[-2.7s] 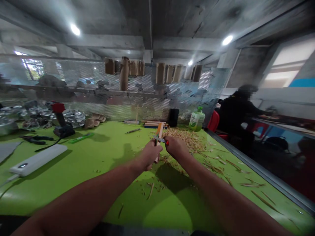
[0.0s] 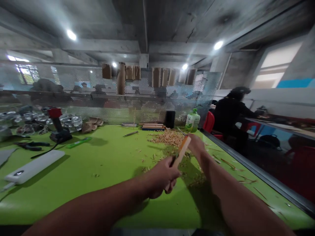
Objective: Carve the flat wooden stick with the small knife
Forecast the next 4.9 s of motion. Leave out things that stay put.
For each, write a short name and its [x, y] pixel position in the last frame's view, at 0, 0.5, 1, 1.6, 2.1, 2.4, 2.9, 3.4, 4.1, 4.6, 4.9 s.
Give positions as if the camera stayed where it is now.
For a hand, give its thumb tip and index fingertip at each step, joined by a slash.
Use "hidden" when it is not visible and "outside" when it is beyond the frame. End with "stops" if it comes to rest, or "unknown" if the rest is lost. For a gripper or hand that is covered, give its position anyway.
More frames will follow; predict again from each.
flat wooden stick with painted faces: [178, 160] [157, 143] [158, 144] [176, 156] [156, 142] [155, 141] [162, 148] [169, 151] [155, 141] [158, 145] [162, 149]
small knife with red handle: hidden [172, 138] [165, 141] [168, 140] [170, 139] [163, 143] [173, 137] [188, 134] [163, 142] [167, 139] [173, 136]
left hand: [175, 168]/[174, 157] [161, 152]/[161, 146] [162, 152]/[162, 146] [175, 166]/[173, 154] [160, 150]/[160, 144] [160, 150]/[159, 144] [166, 157]/[166, 149] [172, 166]/[172, 154] [159, 149]/[158, 144] [164, 153]/[163, 147] [167, 157]/[165, 149]
right hand: [183, 138]/[182, 139] [171, 139]/[169, 139] [167, 141]/[166, 143] [182, 138]/[181, 139] [168, 141]/[166, 140] [165, 144]/[163, 145] [174, 138]/[172, 140] [186, 136]/[186, 138] [165, 144]/[163, 145] [170, 140]/[168, 141] [176, 137]/[173, 139]

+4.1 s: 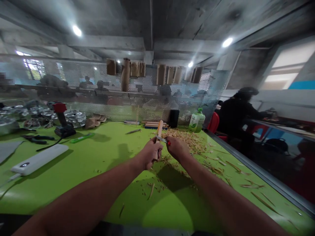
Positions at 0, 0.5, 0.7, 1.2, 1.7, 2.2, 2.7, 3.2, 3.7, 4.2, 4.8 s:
flat wooden stick with painted faces: [158, 140] [162, 144] [166, 148] [158, 141] [159, 142] [164, 147] [167, 147] [157, 140] [160, 143] [165, 145] [159, 142]
small knife with red handle: [167, 142] [170, 138] [177, 135] [181, 135] [166, 141] [173, 138] [186, 135] [164, 141] [167, 140] [184, 135] [166, 140]
left hand: [163, 148]/[161, 143] [168, 152]/[167, 146] [170, 156]/[169, 149] [163, 149]/[163, 143] [162, 149]/[162, 144] [168, 154]/[167, 148] [171, 158]/[170, 149] [161, 148]/[160, 144] [164, 150]/[164, 145] [170, 155]/[169, 147] [163, 149]/[163, 144]
right hand: [168, 143]/[166, 144] [174, 139]/[172, 140] [179, 137]/[177, 139] [180, 136]/[179, 137] [168, 142]/[166, 143] [174, 138]/[173, 140] [186, 136]/[185, 137] [167, 143]/[165, 144] [169, 140]/[167, 142] [181, 136]/[180, 136] [168, 142]/[167, 144]

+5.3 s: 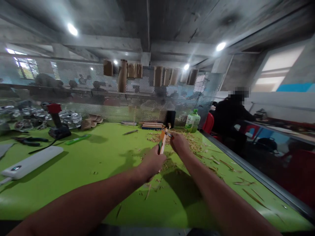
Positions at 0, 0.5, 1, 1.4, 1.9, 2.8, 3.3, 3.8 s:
flat wooden stick with painted faces: [161, 148] [169, 156] [156, 140] [157, 142] [174, 156] [157, 142] [161, 145] [179, 160]
small knife with red handle: [171, 136] [191, 134] [170, 138] [165, 141] [165, 140] [165, 140] [170, 139] [195, 135]
left hand: [166, 155]/[165, 149] [174, 167]/[173, 157] [161, 148]/[161, 141] [162, 150]/[161, 145] [178, 167]/[176, 154] [162, 150]/[161, 145] [166, 154]/[166, 147] [179, 173]/[180, 162]
right hand: [172, 138]/[170, 139] [189, 135]/[188, 137] [170, 139]/[167, 138] [167, 142]/[165, 143] [182, 138]/[182, 140] [167, 142]/[165, 143] [171, 139]/[170, 140] [191, 135]/[189, 136]

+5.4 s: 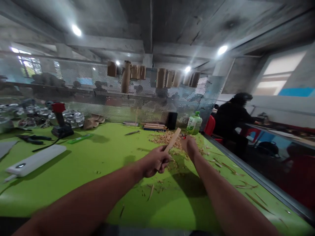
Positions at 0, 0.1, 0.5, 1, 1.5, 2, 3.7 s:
flat wooden stick with painted faces: [168, 147] [166, 143] [167, 143] [167, 149] [167, 147] [159, 139] [185, 162]
small knife with red handle: [185, 137] [185, 136] [185, 137] [184, 137] [186, 137] [174, 139] hidden
left hand: [173, 160]/[174, 148] [167, 155]/[170, 145] [165, 153]/[170, 148] [167, 145]/[175, 154] [167, 146]/[173, 153] [165, 146]/[161, 144] [183, 170]/[180, 159]
right hand: [181, 137]/[180, 139] [177, 136]/[176, 137] [184, 128]/[180, 135] [178, 133]/[178, 140] [180, 131]/[180, 137] [169, 138]/[169, 141] [192, 136]/[192, 137]

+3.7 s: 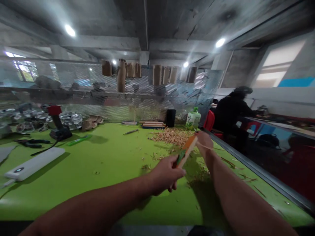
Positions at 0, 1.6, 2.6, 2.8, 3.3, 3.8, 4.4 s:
flat wooden stick with painted faces: [182, 159] [159, 138] [169, 142] [165, 141] [159, 130] [147, 129] [158, 134]
small knife with red handle: hidden [181, 134] [186, 139] [183, 137] [182, 136] [165, 147] [165, 139]
left hand: [180, 167]/[177, 156] [163, 148]/[162, 140] [171, 155]/[172, 147] [160, 152]/[162, 148] [147, 132]/[150, 129] [151, 129]/[154, 132] [159, 139]/[158, 136]
right hand: [189, 133]/[190, 134] [177, 134]/[176, 133] [183, 128]/[180, 132] [182, 125]/[174, 128] [177, 127]/[176, 131] [157, 142]/[159, 145] [166, 141]/[164, 142]

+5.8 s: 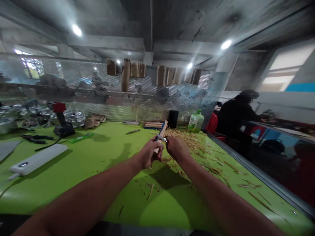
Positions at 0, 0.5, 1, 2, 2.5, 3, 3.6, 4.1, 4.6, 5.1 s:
flat wooden stick with painted faces: [159, 139] [162, 141] [161, 140] [167, 143] [161, 139] [162, 141] [164, 142] [161, 141] [166, 146] [156, 138]
small knife with red handle: [166, 140] [170, 138] [180, 133] [189, 133] [168, 139] [170, 139] [184, 133] [170, 137] [179, 132] [177, 137]
left hand: [162, 148]/[163, 142] [164, 148]/[166, 138] [165, 150]/[166, 138] [172, 156]/[172, 141] [165, 148]/[165, 142] [168, 148]/[166, 144] [169, 151]/[167, 142] [166, 148]/[164, 144] [176, 158]/[174, 148] [160, 144]/[159, 139]
right hand: [168, 141]/[167, 144] [171, 138]/[169, 140] [179, 136]/[179, 136] [187, 133]/[186, 134] [170, 140]/[169, 142] [173, 139]/[172, 141] [184, 134]/[183, 135] [171, 140]/[170, 141] [181, 136]/[181, 137] [175, 138]/[174, 136]

